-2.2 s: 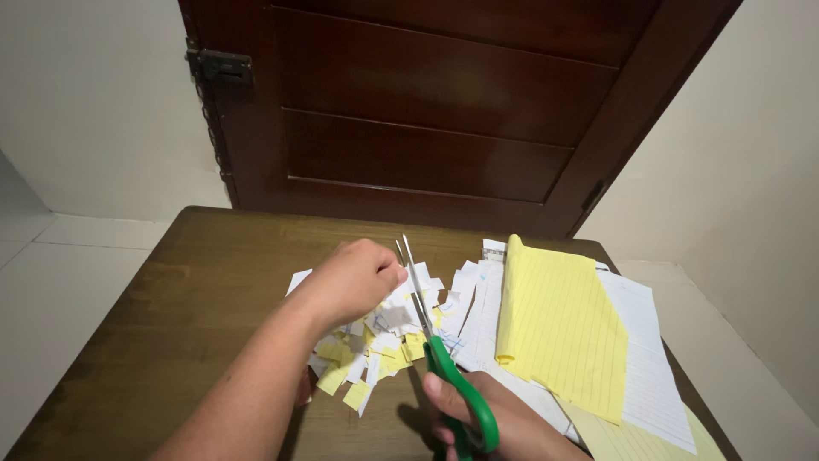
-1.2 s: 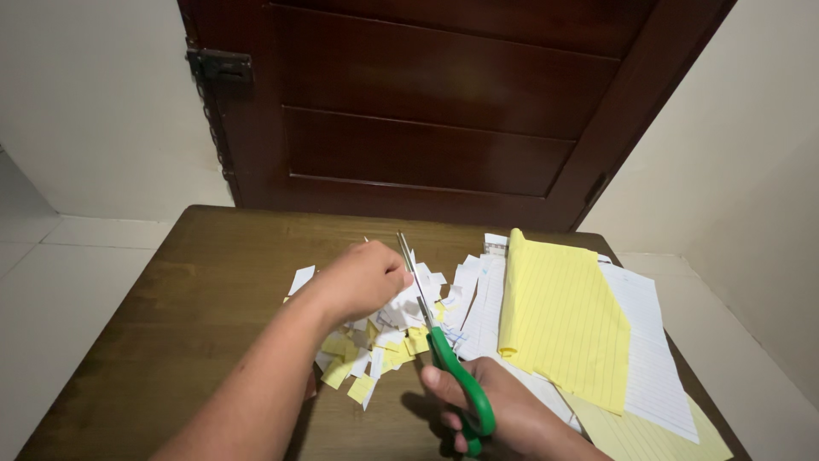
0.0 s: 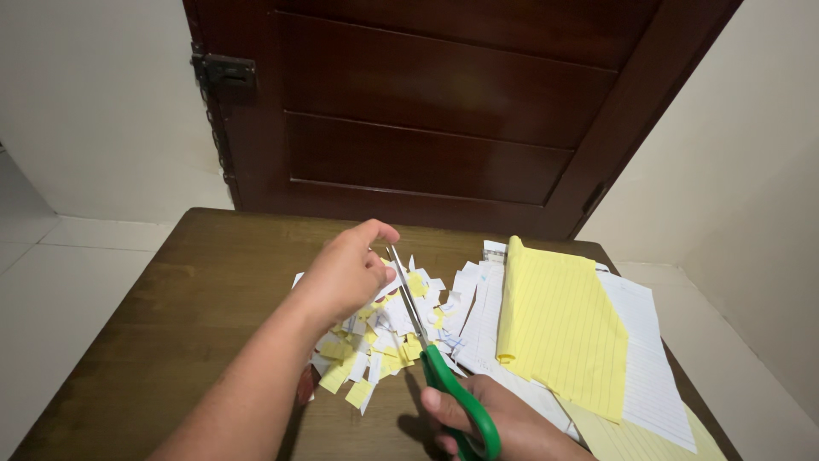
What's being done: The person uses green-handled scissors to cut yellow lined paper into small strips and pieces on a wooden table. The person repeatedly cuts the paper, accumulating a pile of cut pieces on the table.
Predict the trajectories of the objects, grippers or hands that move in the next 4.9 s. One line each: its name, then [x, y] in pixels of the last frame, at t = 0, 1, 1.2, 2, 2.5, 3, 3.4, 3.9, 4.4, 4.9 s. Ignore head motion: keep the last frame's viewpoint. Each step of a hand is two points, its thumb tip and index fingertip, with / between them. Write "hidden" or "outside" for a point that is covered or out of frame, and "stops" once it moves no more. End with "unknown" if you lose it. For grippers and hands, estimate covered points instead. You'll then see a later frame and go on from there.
white paper strip: [386, 280] [390, 270] [399, 286] [396, 288] [390, 280] [400, 287] [386, 281] [404, 283] [392, 281] [399, 284]
left hand: [395, 272]/[396, 242] [373, 273]/[369, 285] [382, 287]/[376, 295] [383, 285]/[370, 293] [380, 279]/[367, 289] [393, 283]/[372, 297] [374, 280]/[359, 302] [396, 284]/[372, 304] [383, 280]/[372, 298] [393, 282]/[377, 307]
right hand: [429, 388]/[452, 437] [432, 375]/[452, 426] [435, 368]/[458, 428] [433, 371]/[459, 427] [433, 381]/[448, 428] [430, 385]/[456, 430] [434, 385]/[452, 428] [428, 382]/[445, 427] [427, 388]/[456, 432] [420, 385]/[440, 431]

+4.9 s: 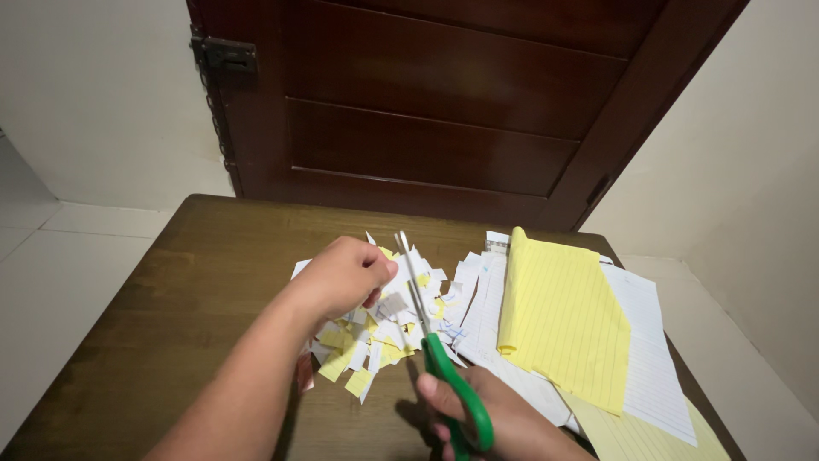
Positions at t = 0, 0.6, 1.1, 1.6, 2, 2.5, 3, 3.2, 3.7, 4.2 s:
green-handled scissors: [431, 337] [436, 333] [431, 336] [433, 332] [429, 342] [429, 338] [450, 328] [510, 301] [522, 299] [520, 299]
white paper strip: [463, 287] [463, 287] [463, 287] [463, 287] [463, 287] [463, 287] [463, 287] [463, 287] [463, 287] [474, 274]
left hand: [394, 269]/[377, 295] [393, 270]/[380, 288] [386, 268]/[379, 277] [393, 277]/[381, 289] [384, 257]/[378, 269] [400, 272]/[393, 283] [398, 272]/[388, 281] [389, 267]/[368, 277] [427, 271]/[420, 269] [450, 309]/[445, 298]
right hand: [420, 372]/[439, 418] [427, 366]/[448, 412] [423, 375]/[449, 411] [428, 364]/[448, 416] [426, 374]/[427, 406] [418, 374]/[432, 413] [430, 367]/[459, 413] [492, 339]/[508, 377] [506, 331]/[536, 368] [503, 332]/[534, 361]

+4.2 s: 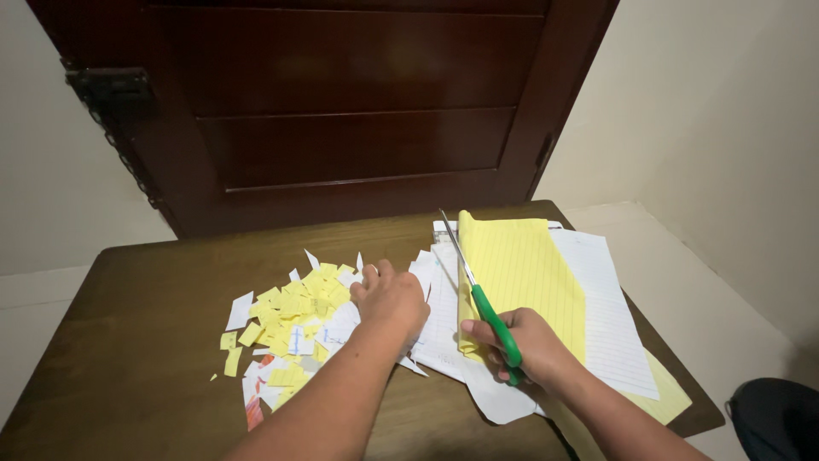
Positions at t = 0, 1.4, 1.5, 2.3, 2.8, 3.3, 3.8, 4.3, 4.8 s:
green-handled scissors: [476, 288] [484, 286] [489, 286] [405, 323] [413, 313] [410, 319] [412, 320] [416, 322] [402, 334]
white paper strip: [421, 273] [417, 217] [386, 221] [311, 268] [318, 275] [321, 277] [322, 283] stops
left hand: [412, 309]/[407, 298] [409, 220]/[409, 216] [378, 226]/[378, 221] [311, 267]/[314, 275] [315, 276]/[321, 278] [311, 284]/[315, 287] [309, 288]/[316, 287] [312, 290]/[318, 291] [322, 288]/[326, 284]
right hand: [464, 324]/[498, 347] [473, 324]/[505, 348] [476, 324]/[504, 346] [395, 355]/[429, 405] [404, 343]/[438, 395] [401, 349]/[436, 401] [404, 349]/[437, 402] [404, 358]/[439, 398] [396, 359]/[428, 415]

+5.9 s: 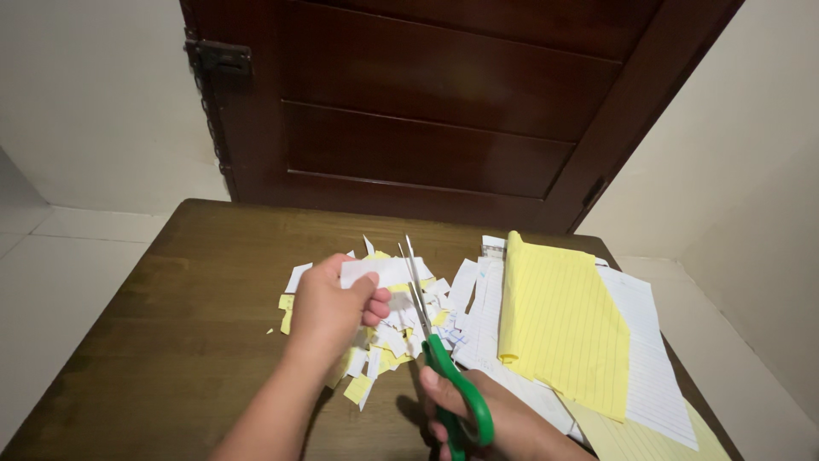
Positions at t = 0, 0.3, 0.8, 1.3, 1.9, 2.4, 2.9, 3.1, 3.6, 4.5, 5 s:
green-handled scissors: [433, 338] [437, 331] [440, 331] [432, 336] [430, 344] [427, 337] [429, 339] [419, 346] [418, 344] [519, 303] [508, 301]
white paper strip: [380, 271] [392, 275] [376, 269] [396, 270] [380, 264] [400, 273] [379, 269] [383, 274] [392, 276] hidden hidden
left hand: [374, 276]/[376, 274] [386, 280]/[389, 276] [369, 272]/[375, 277] [394, 272]/[397, 275] [367, 268]/[371, 281] [386, 276]/[388, 289] [371, 269]/[375, 282] [377, 272]/[381, 282] [385, 277]/[387, 287] [399, 278]/[385, 282] [457, 302]/[433, 280]
right hand: [421, 365]/[440, 419] [421, 356]/[447, 415] [431, 363]/[457, 424] [422, 367]/[445, 417] [419, 372]/[440, 425] [415, 376]/[445, 426] [417, 372]/[439, 426] [409, 383]/[414, 411] [409, 384]/[415, 407] [499, 333]/[518, 378] [488, 334]/[518, 367]

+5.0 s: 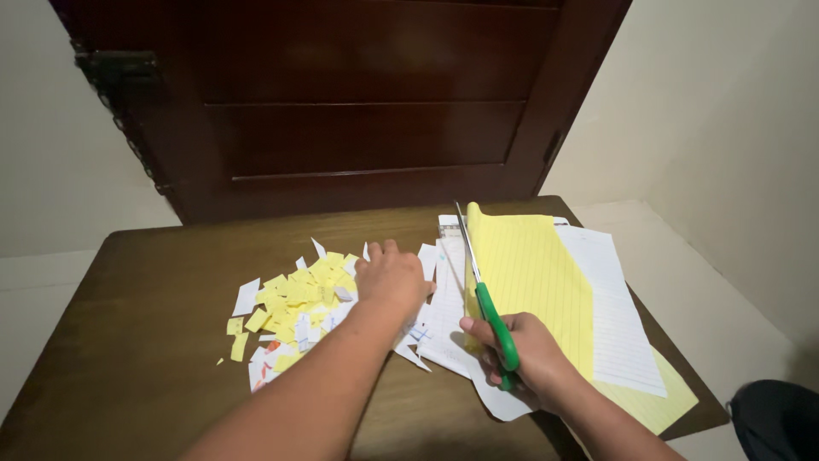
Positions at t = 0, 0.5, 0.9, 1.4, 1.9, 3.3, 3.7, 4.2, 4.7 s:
green-handled scissors: [480, 286] [492, 288] [500, 292] [500, 288] [495, 288] [422, 334] [422, 329] [425, 333] [416, 340]
white paper strip: [426, 265] [446, 261] [462, 268] [452, 242] [375, 278] [346, 278] [355, 285] [328, 288] [346, 293]
left hand: [432, 292]/[407, 273] [425, 295]/[421, 279] [433, 292]/[433, 278] [449, 237]/[445, 202] [375, 265]/[357, 225] [352, 273]/[334, 301] [356, 280]/[339, 301] [331, 272]/[319, 291] [357, 273]/[340, 293]
right hand: [464, 321]/[496, 350] [474, 323]/[504, 354] [482, 328]/[509, 355] [484, 324]/[510, 353] [477, 321]/[507, 351] [430, 365]/[449, 404] [421, 366]/[446, 409] [424, 373]/[454, 410] [415, 382]/[438, 417]

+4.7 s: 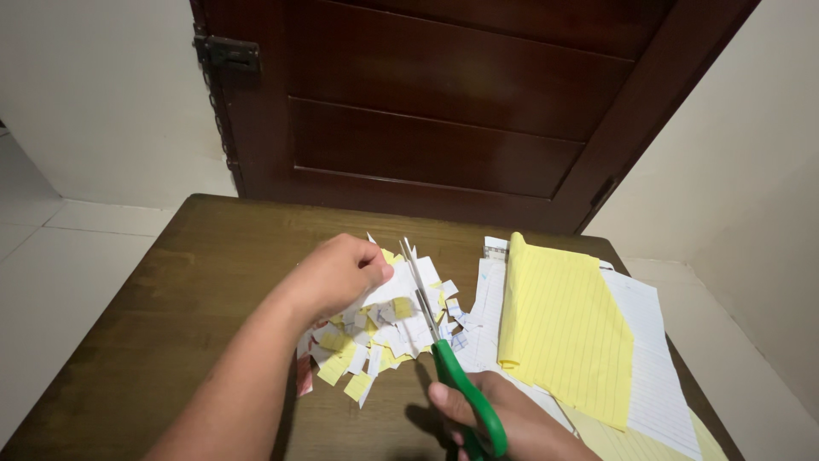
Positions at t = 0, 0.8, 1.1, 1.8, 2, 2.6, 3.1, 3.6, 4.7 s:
white paper strip: [394, 282] [380, 266] [395, 275] [393, 275] [401, 275] [387, 265] [403, 277] [395, 280] [406, 285]
left hand: [391, 269]/[372, 286] [359, 266]/[355, 280] [380, 273]/[376, 286] [389, 268]/[382, 280] [394, 273]/[380, 288] [370, 267]/[363, 282] [384, 277]/[374, 288] [381, 278]/[376, 291] [385, 282]/[382, 290]
right hand: [435, 383]/[452, 423] [447, 381]/[462, 436] [435, 377]/[454, 426] [438, 385]/[456, 431] [433, 384]/[454, 426] [437, 383]/[451, 423] [431, 386]/[451, 422] [426, 397]/[455, 430] [434, 379]/[453, 430]

